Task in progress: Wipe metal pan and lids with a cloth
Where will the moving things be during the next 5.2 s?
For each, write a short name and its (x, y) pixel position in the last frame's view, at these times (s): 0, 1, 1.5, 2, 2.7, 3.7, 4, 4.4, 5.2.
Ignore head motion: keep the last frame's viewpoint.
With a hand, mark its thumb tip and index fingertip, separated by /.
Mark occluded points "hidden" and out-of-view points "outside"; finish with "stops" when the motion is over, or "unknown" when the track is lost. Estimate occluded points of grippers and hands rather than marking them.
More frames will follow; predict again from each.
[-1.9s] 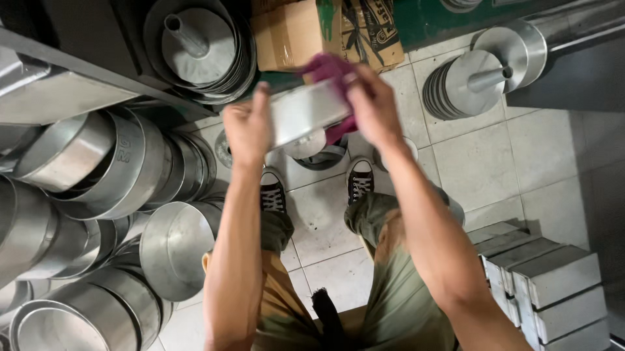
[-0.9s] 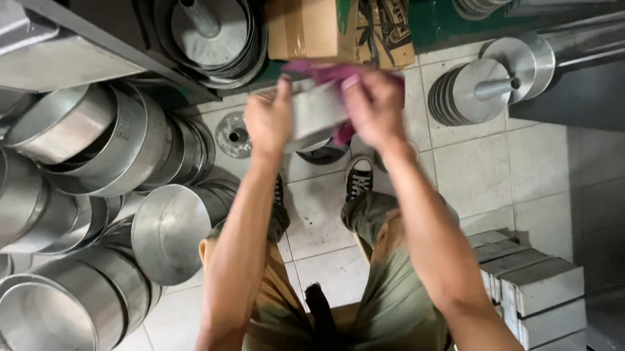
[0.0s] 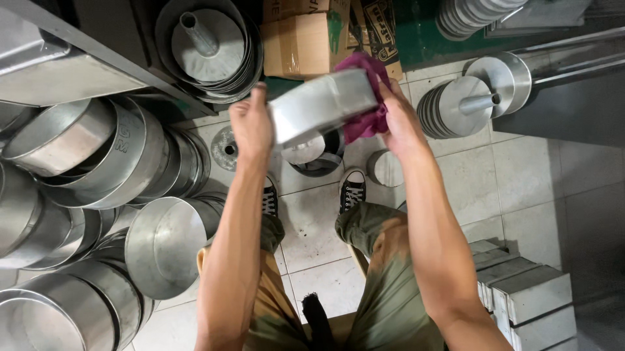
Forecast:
round metal cake pan: (322, 105) (318, 129) (318, 121) (321, 118) (324, 122) (332, 73) (362, 52) (356, 56) (311, 66)
purple cloth: (371, 96) (338, 110) (349, 94) (365, 98) (351, 84) (396, 126) (402, 117) (392, 95) (386, 81)
left hand: (266, 89)/(270, 127) (313, 100)/(303, 135) (267, 84)/(266, 129) (267, 86)/(256, 127) (309, 93)/(300, 133) (257, 80)/(252, 63) (283, 87)/(272, 59) (289, 86)/(288, 65) (261, 107)/(274, 94)
right hand: (374, 86)/(370, 87) (333, 118)/(341, 110) (363, 97)/(356, 86) (377, 89)/(363, 81) (361, 95)/(357, 94) (403, 72)/(386, 67) (421, 77)/(399, 63) (397, 73)/(400, 62) (388, 82)/(397, 77)

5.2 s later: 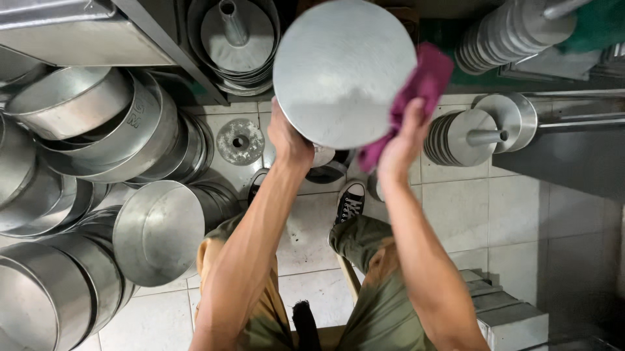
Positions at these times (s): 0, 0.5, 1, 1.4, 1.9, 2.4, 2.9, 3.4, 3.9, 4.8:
round metal cake pan: (344, 74) (360, 112) (353, 117) (353, 119) (372, 97) (339, 101) (373, 109) (373, 138) (352, 110) (352, 133)
purple cloth: (414, 101) (420, 107) (332, 104) (407, 123) (429, 123) (326, 126) (397, 93) (353, 123) (317, 146) (374, 132)
left hand: (287, 106)/(300, 95) (296, 94)/(316, 121) (309, 113)/(322, 131) (291, 99)/(309, 121) (313, 96)/(286, 101) (305, 100)/(286, 78) (335, 89)/(330, 66) (350, 118)/(350, 98) (312, 99)/(315, 75) (339, 112)/(339, 94)
right hand: (418, 103)/(423, 99) (417, 93)/(420, 88) (327, 134)/(315, 109) (414, 99)/(402, 110) (429, 112)/(417, 106) (332, 137)/(333, 129) (382, 111)/(416, 77) (338, 139)/(341, 114) (323, 164)/(305, 160) (361, 153)/(363, 138)

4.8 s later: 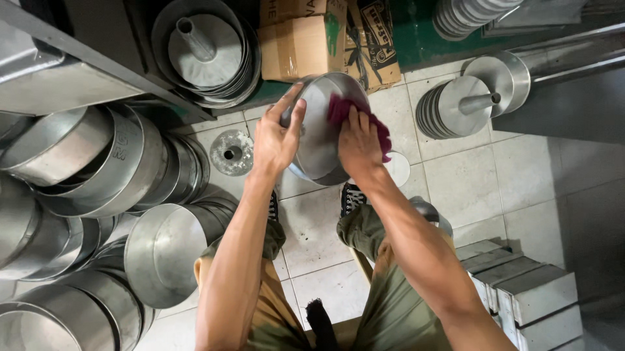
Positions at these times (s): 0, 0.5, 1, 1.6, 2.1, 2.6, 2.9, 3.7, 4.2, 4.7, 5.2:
round metal cake pan: (326, 129) (339, 145) (334, 129) (334, 111) (370, 127) (315, 117) (337, 151) (344, 122) (312, 89) (240, 119) (167, 234)
purple cloth: (357, 121) (341, 108) (352, 93) (316, 149) (352, 96) (318, 139) (341, 107) (320, 125) (314, 112) (416, 105) (377, 135)
left hand: (308, 110)/(307, 92) (305, 111)/(312, 99) (303, 110)/(306, 87) (297, 104)/(296, 80) (327, 110)/(331, 91) (281, 99)/(280, 80) (307, 120)/(311, 109) (307, 105)/(309, 84) (260, 90)/(254, 68) (201, 176)/(184, 157) (158, 277)/(151, 275)
right hand: (348, 145)/(348, 129) (328, 133)/(312, 118) (355, 125)/(350, 97) (313, 164)/(293, 136) (356, 93)/(383, 80) (329, 155)/(323, 152) (352, 128)/(342, 117) (321, 136)/(318, 114) (316, 134)/(316, 114) (443, 103)/(422, 85) (405, 129)/(378, 113)

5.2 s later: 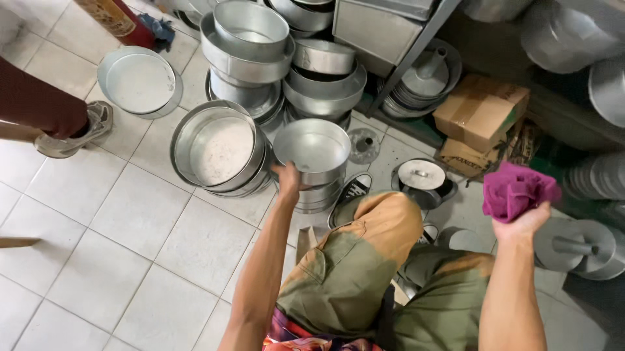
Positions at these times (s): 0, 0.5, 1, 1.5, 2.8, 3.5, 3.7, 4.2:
round metal cake pan: (311, 151) (311, 162) (309, 159) (307, 166) (312, 162) stops
purple cloth: (518, 191) (530, 208) (536, 212) (544, 215) (559, 199) (538, 200) (527, 173) (535, 164)
oval metal lid with handle: (422, 175) (422, 175) (422, 175) (422, 175) (415, 176) (469, 169) (483, 170) (500, 163)
left hand: (290, 169)/(275, 168) (299, 166)/(267, 172) (309, 167)/(298, 168) (311, 183)/(294, 187) (414, 180)/(412, 177) (472, 169)/(460, 166) (478, 178)/(475, 168) (505, 124)/(500, 146)
right hand: (546, 198)/(530, 178) (560, 211)/(542, 193) (571, 212)/(551, 200) (582, 223)/(567, 207) (581, 206)/(574, 203) (566, 202)/(554, 199) (527, 169)/(527, 163) (525, 169)/(525, 167)

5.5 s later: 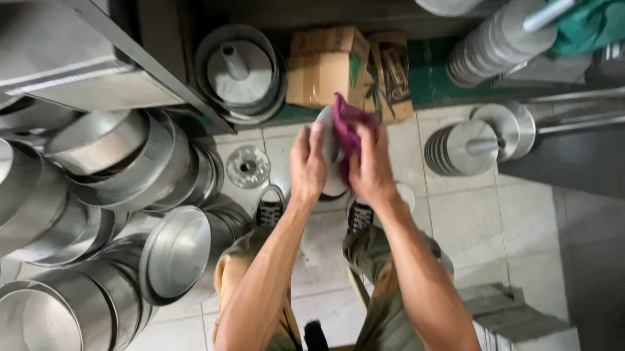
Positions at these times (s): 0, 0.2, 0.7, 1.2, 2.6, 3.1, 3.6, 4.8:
purple cloth: (350, 132) (321, 146) (340, 152) (389, 115) (354, 139) (342, 158) (342, 169) (353, 157)
oval metal lid with handle: (330, 148) (300, 129) (322, 151) (327, 145) (297, 131) (315, 140) (325, 141) (328, 139)
left hand: (318, 131)/(325, 146) (277, 116)/(280, 119) (314, 130)/(311, 137) (303, 120)/(295, 128) (255, 112)/(282, 112) (305, 124)/(321, 116) (310, 124)/(313, 136) (302, 124)/(309, 129)
right hand: (357, 151)/(353, 126) (324, 168)/(319, 150) (341, 158)/(338, 139) (395, 128)/(407, 107) (364, 138)/(367, 120) (335, 168)/(330, 144) (343, 186)/(334, 148) (358, 174)/(344, 151)

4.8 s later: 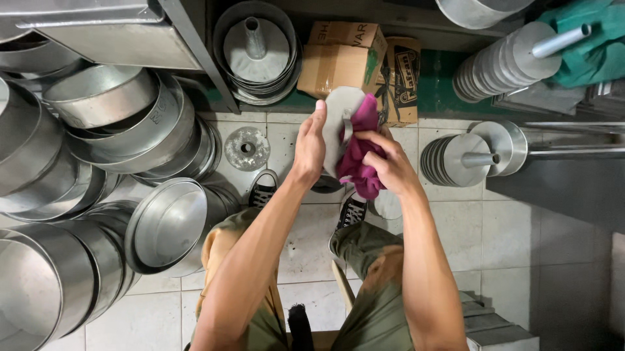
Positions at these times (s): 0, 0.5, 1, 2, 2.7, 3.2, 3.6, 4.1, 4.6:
purple cloth: (362, 151) (387, 138) (366, 126) (365, 124) (372, 154) (366, 134) (365, 143) (409, 128) (393, 134)
oval metal lid with handle: (344, 129) (334, 122) (348, 125) (346, 169) (331, 118) (356, 96) (340, 116) (363, 139) (358, 154)
left hand: (321, 110)/(324, 117) (318, 102)/(330, 98) (347, 126)/(351, 142) (348, 134)/(353, 159) (301, 97)/(336, 119) (339, 104)/(332, 89) (346, 101)/(341, 84) (365, 136)/(373, 140) (369, 136)/(369, 155)
right hand: (365, 168)/(354, 144) (400, 144)/(403, 111) (354, 141)/(362, 123) (354, 145)/(355, 119) (372, 141)/(361, 139) (350, 150)/(363, 132) (380, 143)/(364, 139) (426, 132)/(417, 116) (401, 145)/(391, 131)

